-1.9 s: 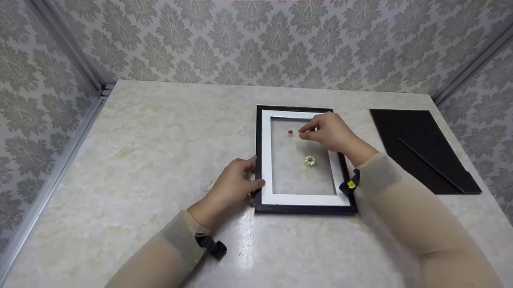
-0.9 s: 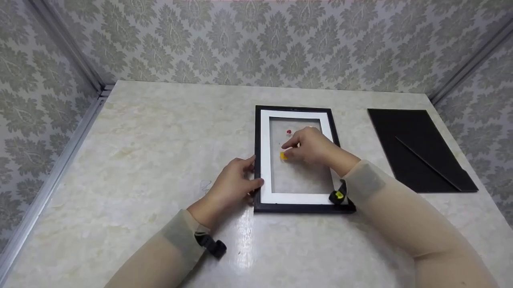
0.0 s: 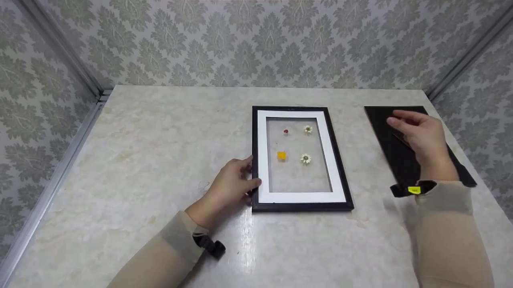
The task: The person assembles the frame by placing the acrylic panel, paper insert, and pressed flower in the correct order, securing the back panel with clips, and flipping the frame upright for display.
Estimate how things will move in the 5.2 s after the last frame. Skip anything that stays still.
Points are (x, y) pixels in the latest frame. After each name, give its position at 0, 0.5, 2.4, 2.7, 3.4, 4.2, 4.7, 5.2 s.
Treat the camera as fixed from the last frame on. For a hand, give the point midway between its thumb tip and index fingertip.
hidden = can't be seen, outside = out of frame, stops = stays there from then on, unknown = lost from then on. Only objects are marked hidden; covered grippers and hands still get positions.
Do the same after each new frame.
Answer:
black back panel with stand: (412, 145) (412, 146) hidden (397, 136) (370, 126) (311, 148) (301, 150) (298, 152)
right hand: (383, 115) (422, 133) unknown

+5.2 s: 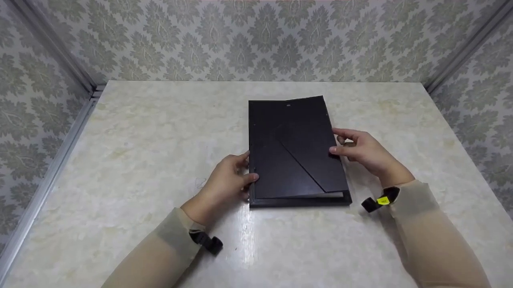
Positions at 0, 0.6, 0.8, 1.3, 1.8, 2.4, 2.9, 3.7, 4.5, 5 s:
right hand: (324, 138) (320, 145) (320, 146) (321, 142) (319, 143) (318, 143) (317, 146) (318, 141) (334, 160) (334, 162)

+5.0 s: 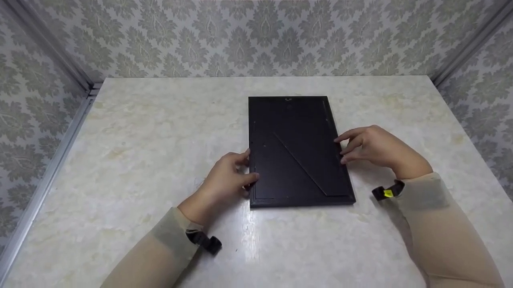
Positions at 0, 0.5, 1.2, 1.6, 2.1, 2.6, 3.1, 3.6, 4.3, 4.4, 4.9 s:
right hand: (336, 160) (336, 160) (335, 162) (337, 163) (335, 157) (328, 161) (325, 174) stops

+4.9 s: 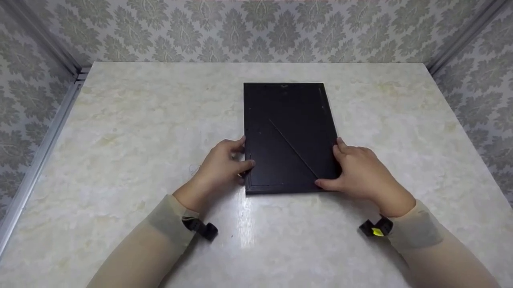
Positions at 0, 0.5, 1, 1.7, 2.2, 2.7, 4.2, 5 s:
left hand: (246, 148) (246, 148) (246, 148) (247, 149) (246, 148) (253, 156) (255, 161) (254, 155)

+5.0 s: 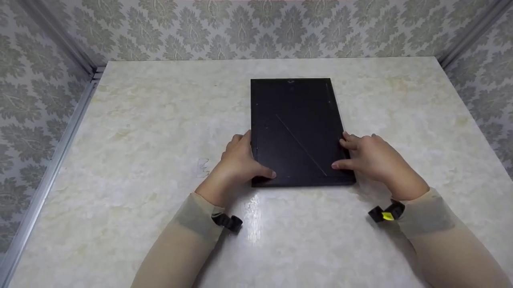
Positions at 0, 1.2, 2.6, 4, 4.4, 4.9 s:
left hand: (261, 149) (253, 136) (254, 144) (248, 129) (256, 109) (257, 110)

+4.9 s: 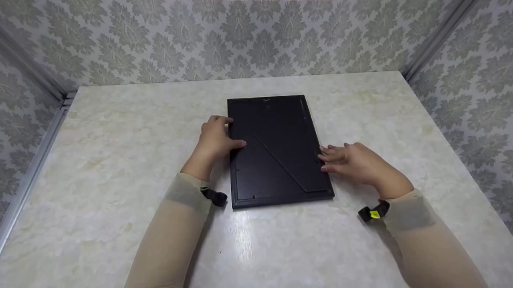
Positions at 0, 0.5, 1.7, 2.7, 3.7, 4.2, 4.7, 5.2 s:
black back panel with stand: (275, 148) (275, 156) (274, 162) (274, 162) (272, 169) stops
black picture frame with white mat: (275, 150) (275, 158) (274, 163) (274, 164) (272, 170) stops
left hand: (235, 129) (234, 138) (225, 130) (230, 122) (228, 160) stops
right hand: (316, 162) (317, 173) (317, 179) (316, 179) (313, 172) (279, 124) (273, 126) (273, 128)

